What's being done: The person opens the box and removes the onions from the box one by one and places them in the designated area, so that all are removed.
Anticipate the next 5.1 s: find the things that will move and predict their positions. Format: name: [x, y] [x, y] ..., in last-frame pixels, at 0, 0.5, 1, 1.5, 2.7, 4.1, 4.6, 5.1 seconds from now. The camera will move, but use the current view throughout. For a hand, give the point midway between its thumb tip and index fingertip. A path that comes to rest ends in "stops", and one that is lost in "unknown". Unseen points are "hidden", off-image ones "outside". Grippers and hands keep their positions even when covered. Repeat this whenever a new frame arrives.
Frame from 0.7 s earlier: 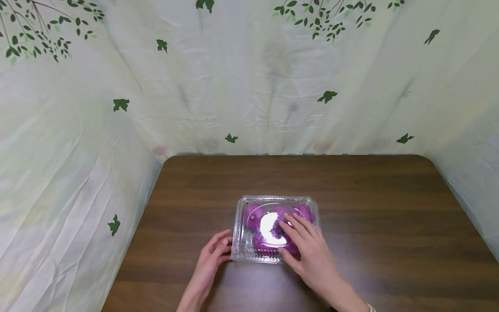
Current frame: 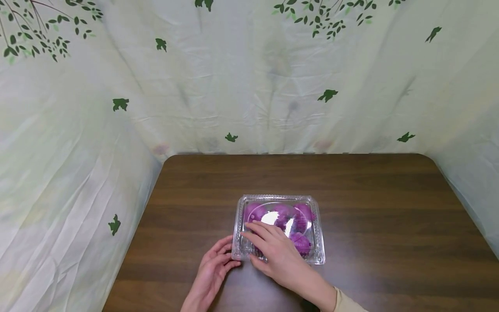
right hand: [238, 245] [226, 250] [226, 251] [225, 254] [222, 251] [249, 240] [265, 240] [275, 241]

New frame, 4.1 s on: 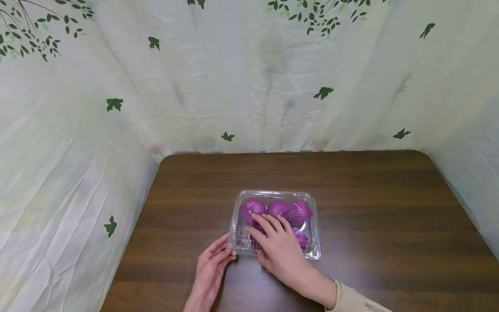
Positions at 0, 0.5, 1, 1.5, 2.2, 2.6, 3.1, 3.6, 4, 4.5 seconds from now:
clear plastic clamshell box: [274, 224] [276, 223] [275, 222] [276, 222] [275, 221] [274, 222] [273, 221] [275, 219] [275, 219] [276, 213]
left hand: [224, 241] [225, 241] [225, 242] [226, 242] [226, 242] [225, 241] [233, 233] [238, 230] stops
right hand: [246, 240] [261, 239] [272, 240] [279, 239] [293, 233] [296, 231] [296, 226] [301, 213] [305, 199] [311, 181]

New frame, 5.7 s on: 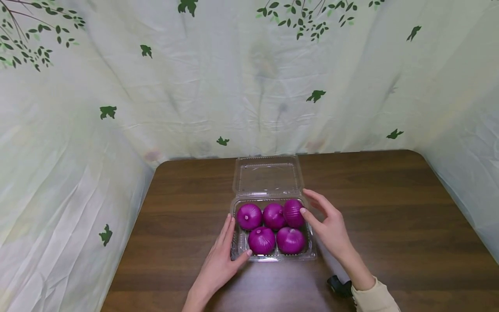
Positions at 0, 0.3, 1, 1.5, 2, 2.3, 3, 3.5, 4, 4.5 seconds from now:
round purple onion: [295, 213] [295, 213] [294, 212] [294, 213] [296, 212] [299, 211] [309, 212] [319, 212] [327, 211] [329, 214]
right hand: [295, 200] [290, 205] [285, 212] [285, 213] [286, 213] [289, 212] [299, 212] [309, 211] [317, 209] [315, 213]

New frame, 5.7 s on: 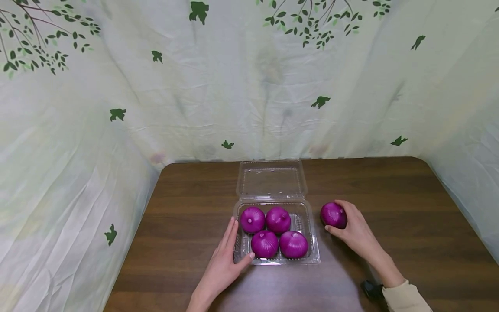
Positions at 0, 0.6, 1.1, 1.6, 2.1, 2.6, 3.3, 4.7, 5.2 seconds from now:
right hand: [323, 215] [314, 217] [294, 230] [284, 245] [282, 244] [280, 244] [280, 244] [279, 238] [279, 236]

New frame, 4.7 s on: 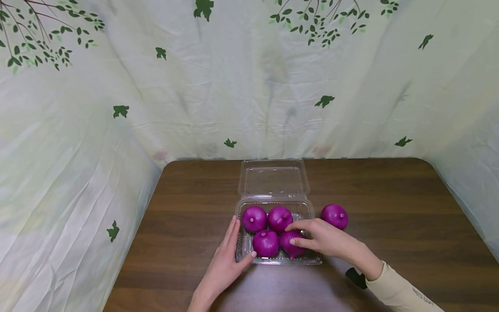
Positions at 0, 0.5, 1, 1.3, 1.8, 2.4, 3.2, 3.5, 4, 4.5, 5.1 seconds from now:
oval purple onion: [294, 244] [293, 243] [292, 243] [292, 243] [293, 241] [297, 230] [306, 221] [316, 215] [331, 211] [350, 208] [366, 207]
right hand: [281, 238] [281, 236] [280, 236] [279, 241] [282, 239] [288, 229] [302, 221] [313, 215] [330, 209] [350, 207] [366, 205]

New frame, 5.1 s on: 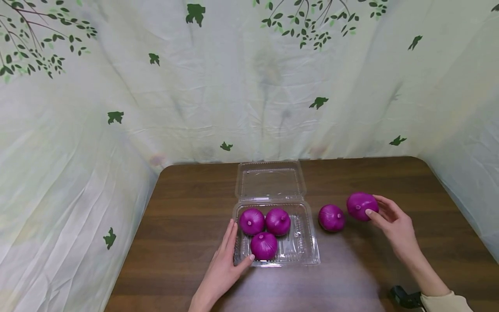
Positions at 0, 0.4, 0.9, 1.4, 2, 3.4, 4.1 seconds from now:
oval purple onion: [362, 206] [363, 213] [360, 216] stops
right hand: [362, 204] [363, 208] [361, 212] [360, 213] [363, 214] [292, 225] [275, 219]

